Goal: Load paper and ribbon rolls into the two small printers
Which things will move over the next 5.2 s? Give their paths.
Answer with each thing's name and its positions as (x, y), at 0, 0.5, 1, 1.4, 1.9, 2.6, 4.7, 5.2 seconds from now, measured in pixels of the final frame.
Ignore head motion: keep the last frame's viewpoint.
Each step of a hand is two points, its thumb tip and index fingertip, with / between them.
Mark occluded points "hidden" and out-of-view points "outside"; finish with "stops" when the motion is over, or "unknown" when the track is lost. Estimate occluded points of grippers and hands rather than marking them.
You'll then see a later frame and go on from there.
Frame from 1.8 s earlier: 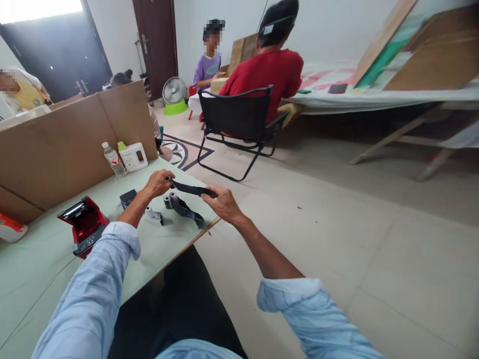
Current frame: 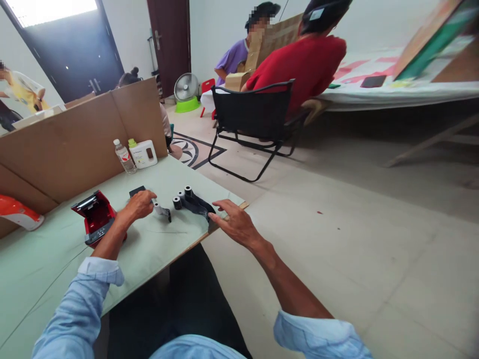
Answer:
ribbon roll with black tail: (177, 203) (177, 203) (178, 201) (176, 199) (164, 210) (99, 230) (105, 233) (103, 240)
left hand: (150, 205)/(157, 200) (149, 211)/(154, 205) (177, 205)/(178, 197) (174, 205)/(178, 195) (157, 213)/(166, 204) (98, 233)/(102, 226) unknown
right hand: (210, 213)/(209, 206) (189, 217)/(186, 216) (196, 219)/(196, 212) (195, 219)/(198, 205) (180, 226)/(194, 200) (116, 226)/(120, 230) (114, 229)/(104, 231) (118, 237)/(103, 236)

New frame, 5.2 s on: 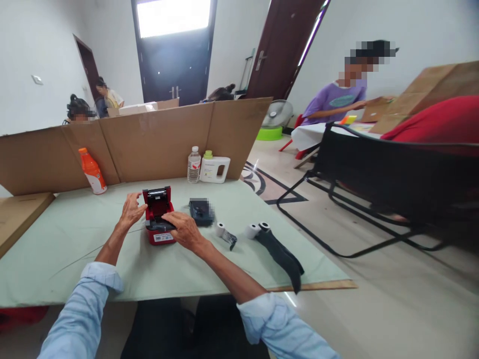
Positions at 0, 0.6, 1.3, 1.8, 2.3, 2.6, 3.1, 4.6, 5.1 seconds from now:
red and black printer: (159, 219) (160, 221) (160, 221) (161, 221) (161, 222) (161, 220) (162, 220) (119, 218) (125, 216)
ribbon roll with black tail: (158, 222) (159, 226) (161, 226) (161, 226) (161, 226) (161, 226) (162, 226) (118, 226) (120, 223)
left hand: (145, 206)/(145, 196) (150, 225)/(149, 204) (152, 235)/(150, 216) (152, 234)/(151, 216) (152, 234)/(151, 217) (160, 238)/(145, 211) (163, 238)/(146, 211) (118, 237)/(98, 217) (116, 226)/(91, 203)
right hand: (172, 227)/(159, 219) (173, 235)/(159, 225) (170, 230)/(166, 211) (171, 231)/(170, 212) (169, 233)/(168, 213) (163, 237)/(170, 214) (165, 239)/(172, 218) unknown

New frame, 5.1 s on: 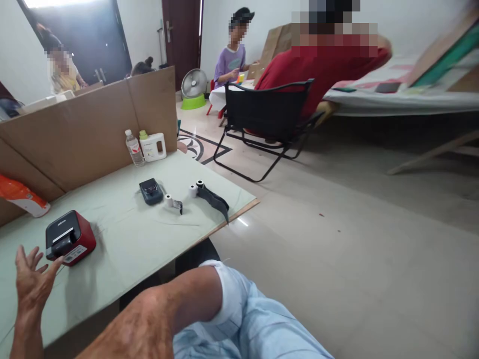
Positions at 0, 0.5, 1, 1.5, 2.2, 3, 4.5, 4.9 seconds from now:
small dark grey printer: (151, 191) (151, 191) (152, 193) (144, 190) (128, 220) stops

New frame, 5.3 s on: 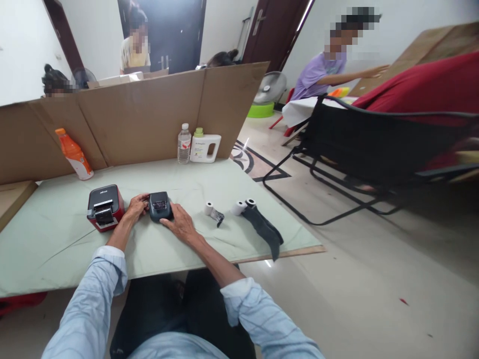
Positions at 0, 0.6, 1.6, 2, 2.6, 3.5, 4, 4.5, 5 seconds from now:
thin dark roll with short tail: hidden hidden hidden hidden (159, 202) (159, 199) (157, 194) (157, 190) (165, 190)
right hand: (162, 219)/(165, 204) (163, 218)/(166, 203) (163, 219)/(166, 204) (163, 218)/(166, 205) (162, 219)/(166, 203) (164, 214)/(167, 202) (161, 193)/(160, 196) (160, 180)/(165, 186) (170, 179)/(173, 184)

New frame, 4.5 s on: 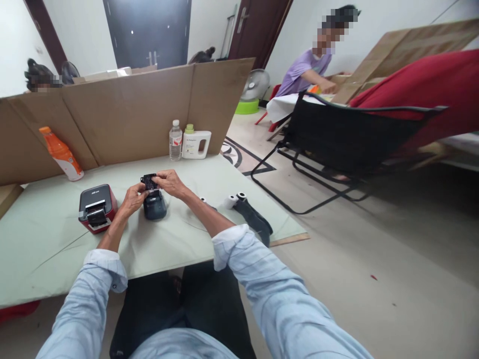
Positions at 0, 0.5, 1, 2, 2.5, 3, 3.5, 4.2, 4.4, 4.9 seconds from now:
white paper roll with grey tail: (204, 201) (204, 201) (204, 201) (203, 199) (209, 192) (189, 192) (162, 189) (152, 196) stops
thin dark roll with short tail: (150, 188) (158, 189) (168, 200) (199, 210) stops
left hand: (149, 192)/(147, 193) (159, 192)/(156, 192) (164, 199)/(170, 200) (196, 195)/(203, 192) (202, 192)/(207, 190) (183, 194)/(184, 195) (157, 192)/(161, 189) (149, 200)/(152, 197) stops
right hand: (153, 179)/(158, 185) (163, 177)/(166, 183) (182, 206)/(176, 205) (216, 215)/(220, 208) (218, 199)/(215, 205) (196, 189)/(195, 193) (173, 182)/(170, 186) (158, 191)/(155, 195) (157, 193)/(153, 196) (156, 196)/(151, 197)

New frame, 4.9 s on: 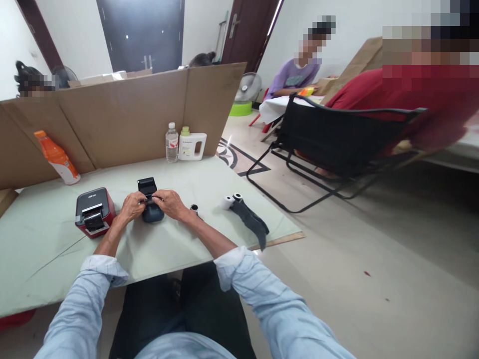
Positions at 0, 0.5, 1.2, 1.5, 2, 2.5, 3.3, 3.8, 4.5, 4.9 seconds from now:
small dark grey printer: (152, 206) (150, 204) (150, 205) (151, 206) (151, 208) (152, 208) (152, 201) (177, 183) (187, 182) (187, 182)
left hand: (143, 203)/(150, 203) (137, 197)/(138, 181) (138, 197)/(140, 183) (140, 212)/(145, 200) (149, 222)/(146, 201) (151, 221)/(147, 202) (150, 216)/(147, 187) (176, 198)/(170, 171) (175, 191)/(175, 180) (169, 213)/(171, 210)
right hand: (153, 198)/(149, 200) (155, 213)/(148, 211) (155, 215)/(149, 212) (153, 216)/(149, 212) (153, 223)/(154, 198) (153, 221)/(156, 199) (154, 217)/(154, 193) (152, 219)/(155, 222) (153, 218)/(156, 220) (167, 234)/(168, 236)

